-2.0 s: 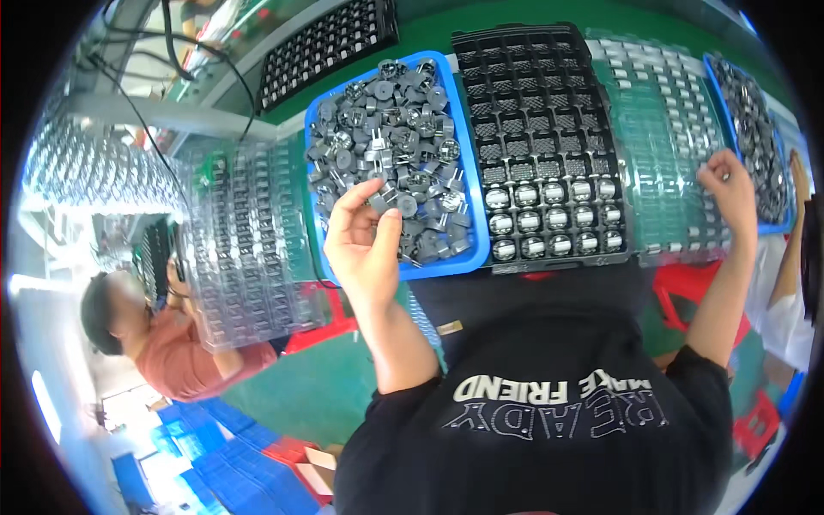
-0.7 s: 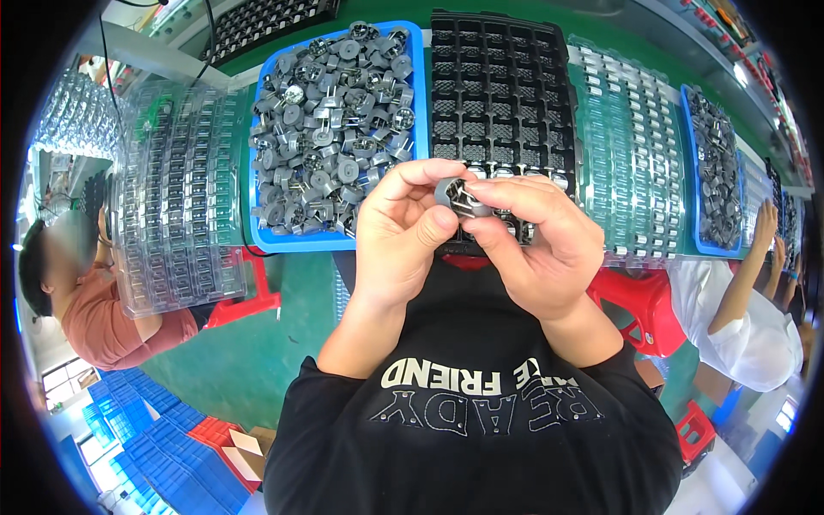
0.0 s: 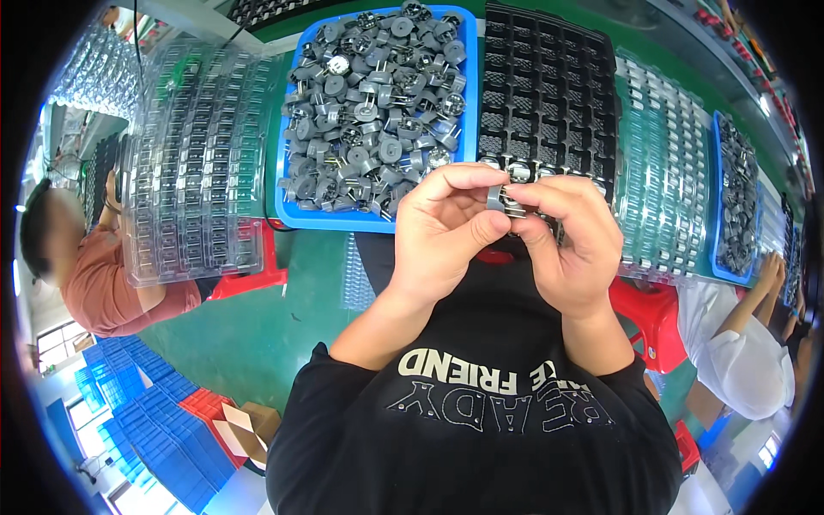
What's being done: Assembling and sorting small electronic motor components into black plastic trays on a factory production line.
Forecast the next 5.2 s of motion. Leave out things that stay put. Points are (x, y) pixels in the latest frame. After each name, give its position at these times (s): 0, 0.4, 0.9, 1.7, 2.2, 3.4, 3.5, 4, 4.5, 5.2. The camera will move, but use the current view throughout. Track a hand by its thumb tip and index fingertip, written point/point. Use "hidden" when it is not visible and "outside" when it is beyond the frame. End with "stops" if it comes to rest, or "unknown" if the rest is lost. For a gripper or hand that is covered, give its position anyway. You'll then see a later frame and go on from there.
gray round motor cap: (497, 200) (504, 203) (536, 183) (574, 159) stops
gray round motor cap: hidden hidden (364, 147) (464, 164) (521, 187) (567, 161) (577, 155) (563, 153) (548, 152) (548, 152)
gray round motor cap: hidden hidden hidden hidden hidden hidden hidden (385, 127) (360, 151) (394, 129)
small silver cylinder: (514, 203) (515, 207) (542, 185) (575, 157) stops
small silver cylinder: hidden hidden hidden (672, 182) (572, 201) (574, 159) (582, 153) hidden hidden hidden
left hand: (501, 222)/(492, 174) (486, 218)/(472, 175) (371, 152)/(357, 134) (439, 173)/(456, 127) (512, 197)/(521, 159) (413, 141)/(394, 122) (402, 137)/(376, 121) (396, 130)/(388, 111) (376, 141)/(369, 133) (408, 139)/(405, 117)
right hand: (507, 217)/(515, 193) (526, 213)/(531, 204) (587, 163)/(585, 153) (673, 187)/(670, 176) (568, 213)/(582, 182) (573, 177)/(580, 174) (587, 166)/(592, 162) (562, 156)/(560, 143) (668, 170)/(678, 170) (665, 165)/(672, 169)

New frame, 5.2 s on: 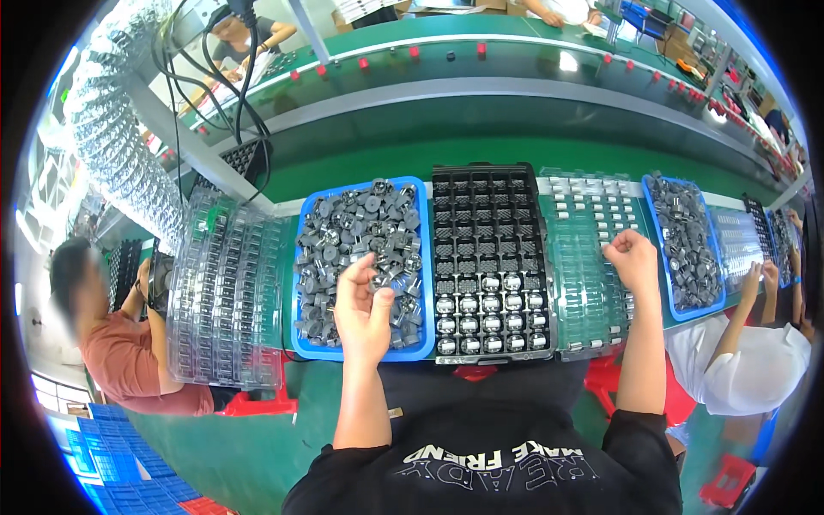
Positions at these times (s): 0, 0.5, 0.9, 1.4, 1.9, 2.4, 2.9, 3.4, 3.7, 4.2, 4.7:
gray round motor cap: (377, 279) (425, 294) (461, 312) (453, 318) (544, 265) (532, 276) stops
gray round motor cap: hidden hidden hidden hidden hidden hidden (355, 249) (335, 238) (328, 235) (333, 242) (450, 311)
small silver cylinder: hidden (607, 250) (477, 319) (466, 322) hidden hidden hidden hidden hidden hidden hidden
small silver cylinder: hidden hidden hidden hidden hidden hidden hidden hidden (609, 235) (598, 248) (464, 314)
left hand: (388, 286)/(385, 270) (425, 303)/(423, 271) (454, 323)/(462, 290) (453, 331)/(456, 299) (374, 262)/(372, 241) (352, 258)/(352, 240) (346, 256)/(350, 245) (337, 247)/(332, 232) (330, 248)/(321, 227) (349, 253)/(339, 226) (453, 328)/(453, 287)
right hand: (610, 249)/(618, 249) (609, 247)/(608, 239) (474, 329)/(483, 303) (462, 334)/(471, 312) (556, 270)/(559, 263) (585, 246)/(594, 233) (608, 236)/(620, 236) (609, 236)/(612, 233) (614, 241)/(613, 234) (601, 247)/(598, 233) (461, 324)/(464, 298)

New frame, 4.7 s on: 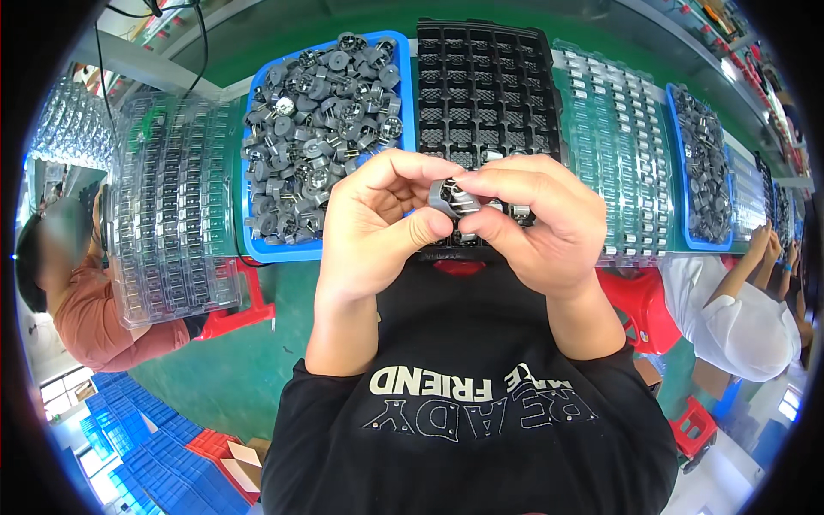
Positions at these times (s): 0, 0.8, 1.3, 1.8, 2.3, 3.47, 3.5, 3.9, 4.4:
gray round motor cap: (445, 197) (455, 199) (546, 152) (545, 145) (543, 138) stops
gray round motor cap: hidden hidden hidden (320, 164) (354, 182) (449, 220) (447, 221) (445, 223) (532, 157)
left hand: (452, 223)/(449, 163) (463, 220)/(456, 174) (328, 157)/(318, 134) (334, 175)/(319, 140) (365, 196)/(348, 154) (443, 238)/(451, 186) (441, 239)/(449, 186) (441, 241)/(441, 194) (315, 158)/(309, 135)
right hand: (461, 216)/(469, 178) (468, 216)/(485, 197) (561, 159)/(564, 150) (554, 144)/(552, 139) (644, 166)/(654, 169) (457, 247)/(474, 209) (455, 249)/(472, 210) (458, 238)/(467, 216) (546, 167)/(550, 160)

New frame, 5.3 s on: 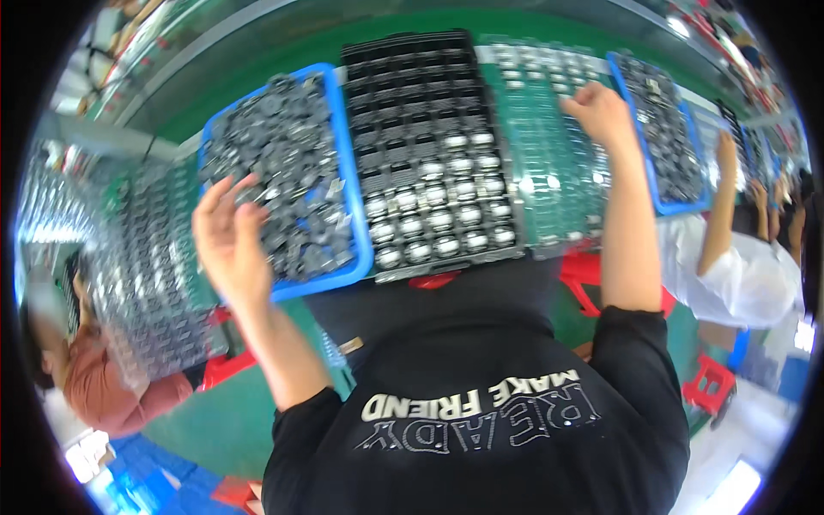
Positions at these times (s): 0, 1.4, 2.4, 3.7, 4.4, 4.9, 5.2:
gray round motor cap: (247, 197) (409, 228) hidden (404, 175) stops
gray round motor cap: hidden hidden hidden (289, 197) (365, 238) (364, 245) (367, 245)
small silver cylinder: hidden hidden hidden (568, 95) (397, 241) (392, 247) (393, 246)
left hand: (247, 200)/(235, 180) (398, 247)/(392, 202) (265, 185)/(255, 166) (300, 204)/(297, 174) (364, 255)/(376, 198) (363, 261)/(376, 209) (374, 262)/(374, 215)
right hand: (565, 104)/(582, 104) (412, 245)/(413, 212) (435, 164)/(433, 146) (568, 99)/(564, 85) (391, 264)/(388, 220) (389, 272)/(385, 229) (391, 262)/(389, 230)

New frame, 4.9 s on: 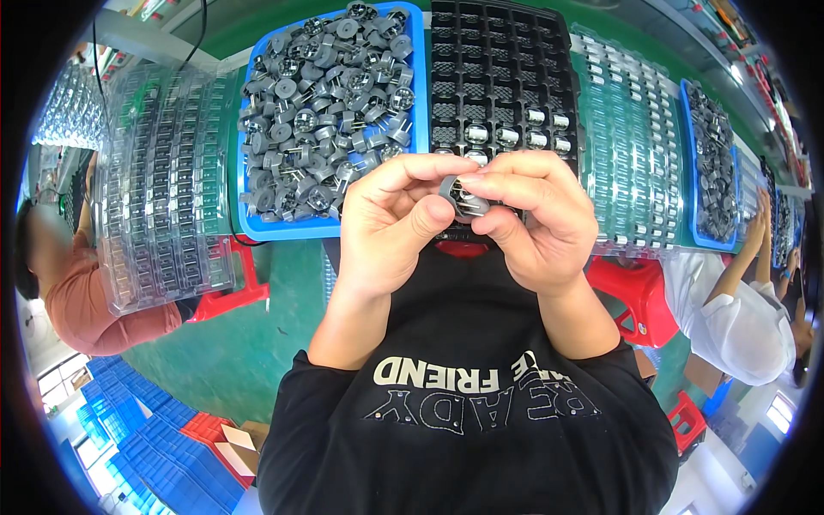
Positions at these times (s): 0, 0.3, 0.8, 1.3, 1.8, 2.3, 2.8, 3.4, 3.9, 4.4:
gray round motor cap: (455, 194) (454, 195) (504, 131) (471, 131) (444, 132) stops
gray round motor cap: hidden hidden hidden hidden (353, 204) (349, 171) (339, 176) (426, 181) (433, 191) (431, 195)
small silver cylinder: hidden hidden hidden hidden hidden hidden hidden (480, 179) (453, 201) (449, 198)
left hand: (443, 212)/(459, 160) (450, 216)/(455, 166) (366, 221)/(345, 174) (355, 218)/(350, 200) (352, 214)/(339, 195) (345, 181)/(346, 149) (311, 188)/(338, 137) (411, 202)/(401, 134) (432, 222)/(418, 141) (442, 222)/(418, 153)
right hand: (463, 231)/(470, 183) (463, 221)/(470, 186) (519, 148)/(525, 142) (473, 125)/(471, 112) (594, 84)/(610, 90) (594, 77)/(610, 84) (607, 84)/(604, 75) (479, 188)/(481, 157) (445, 216)/(458, 180) (446, 217)/(462, 193)

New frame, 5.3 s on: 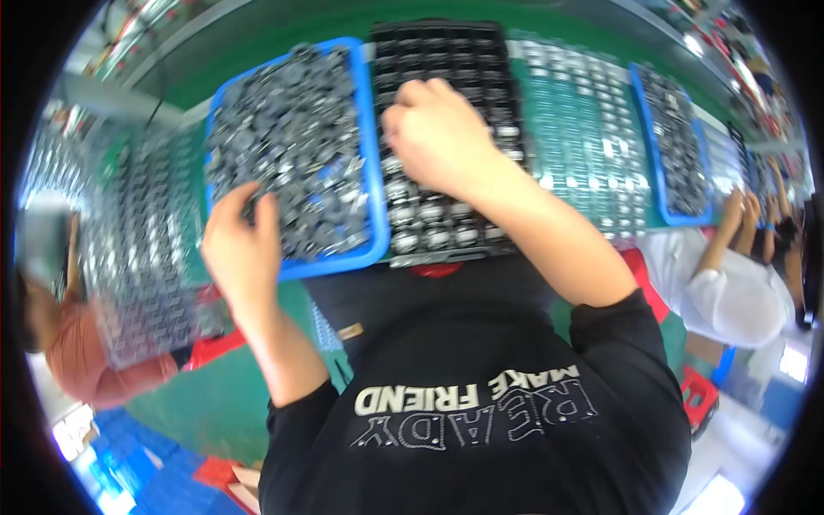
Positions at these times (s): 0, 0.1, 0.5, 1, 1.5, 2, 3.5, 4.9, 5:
gray round motor cap: (387, 163) (388, 158) (390, 137) stops
gray round motor cap: hidden (233, 219) (241, 202) (304, 184) (405, 202) (391, 221) (419, 134) stops
small silver cylinder: hidden hidden hidden (547, 70) (417, 195) (390, 230) hidden hidden hidden
left hand: (263, 198)/(252, 187) (244, 207)/(240, 193) (225, 206)/(228, 186) (258, 207)/(271, 154) (388, 233)/(376, 174) (383, 252)/(361, 200) (280, 237)/(276, 224) (374, 211)/(386, 160) (382, 226)/(385, 164)
right hand: (400, 132)/(402, 123) (419, 114)/(420, 98) (528, 66)/(546, 65) (547, 71)/(545, 64) (432, 204)/(422, 177) (387, 241)/(384, 213) (554, 74)/(570, 76) (422, 232)/(427, 199) (411, 235)/(423, 199)

